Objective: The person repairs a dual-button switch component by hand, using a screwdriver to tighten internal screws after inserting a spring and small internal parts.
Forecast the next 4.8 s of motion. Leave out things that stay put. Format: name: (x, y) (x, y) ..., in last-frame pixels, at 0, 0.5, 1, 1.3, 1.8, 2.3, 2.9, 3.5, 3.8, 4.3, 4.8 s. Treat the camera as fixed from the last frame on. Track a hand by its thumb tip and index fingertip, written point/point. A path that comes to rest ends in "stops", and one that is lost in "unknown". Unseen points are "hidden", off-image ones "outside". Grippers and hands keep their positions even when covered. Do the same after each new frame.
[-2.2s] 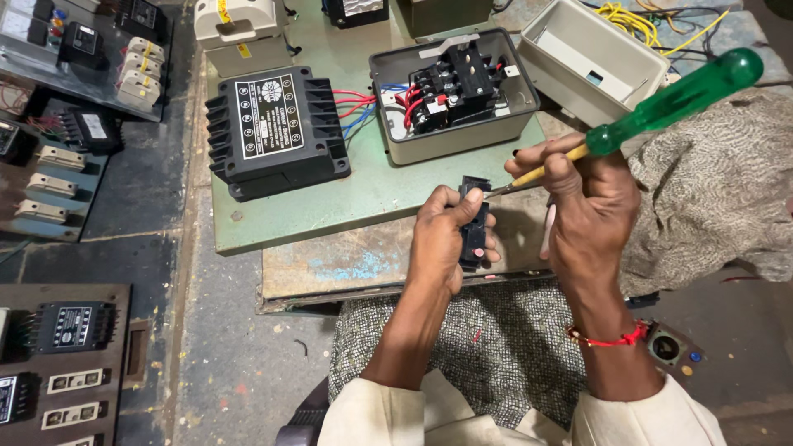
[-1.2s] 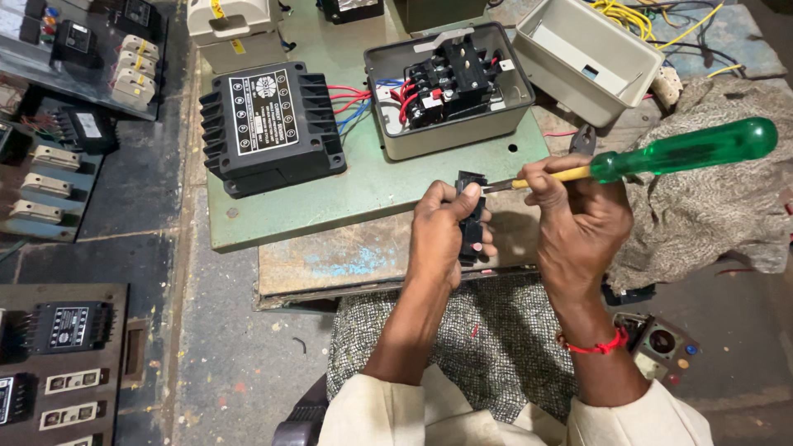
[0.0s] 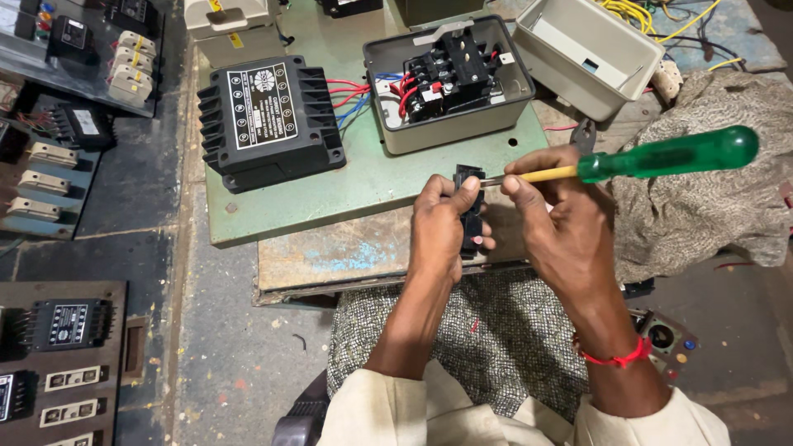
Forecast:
green-handled screwdriver with yellow shaft: (592, 168) (578, 149) (570, 142) (570, 144) (572, 140) (579, 141) (564, 158) (558, 150) (560, 155) (559, 154) (558, 144)
right hand: (508, 177)/(519, 168) (508, 171)/(518, 165) (499, 162)/(519, 159) (505, 168)/(510, 159) (500, 158)/(522, 160) (507, 154)/(517, 150) (496, 166)/(505, 160) (490, 166)/(497, 159) stops

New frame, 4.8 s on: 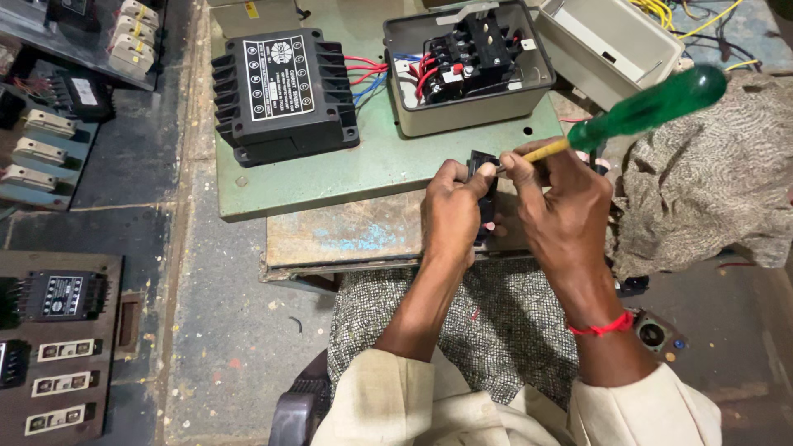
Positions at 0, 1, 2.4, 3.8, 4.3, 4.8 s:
black switch with red and green buttons: (486, 198) (489, 198) (486, 200) (453, 192) (485, 195) (499, 199)
green-handled screwdriver with yellow shaft: (582, 138) (595, 145) (609, 153) (542, 133) stops
left hand: (488, 164)/(481, 186) (488, 166)/(486, 183) (484, 167)/(484, 184) (465, 210)/(461, 166) (464, 216)/(480, 168) (481, 227)/(492, 176)
right hand: (511, 155)/(522, 154) (516, 156)/(518, 153) (517, 158)/(519, 159) (535, 177)/(556, 156) (522, 196)/(514, 177) (517, 202)/(512, 180)

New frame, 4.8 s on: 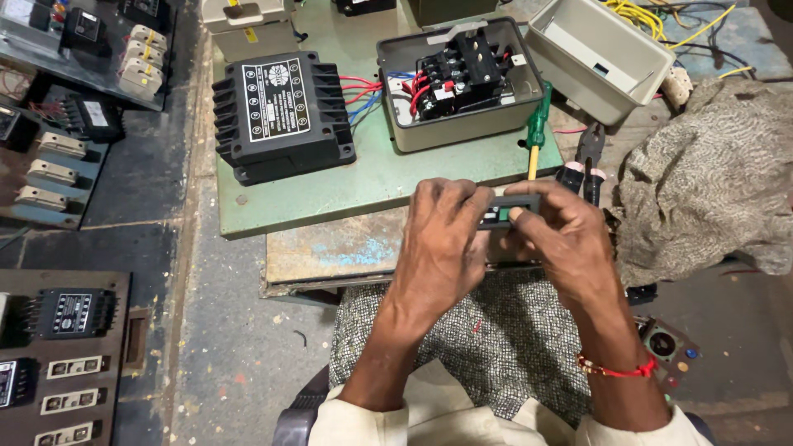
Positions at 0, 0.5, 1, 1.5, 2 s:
left hand: (479, 240)/(487, 190) (488, 239)/(483, 201) (459, 221)/(461, 188) (457, 222)/(459, 201) (456, 229)/(435, 169)
right hand: (514, 214)/(509, 192) (516, 214)/(508, 197) (518, 212)/(508, 192) (523, 212)/(513, 192) (526, 227)/(518, 206)

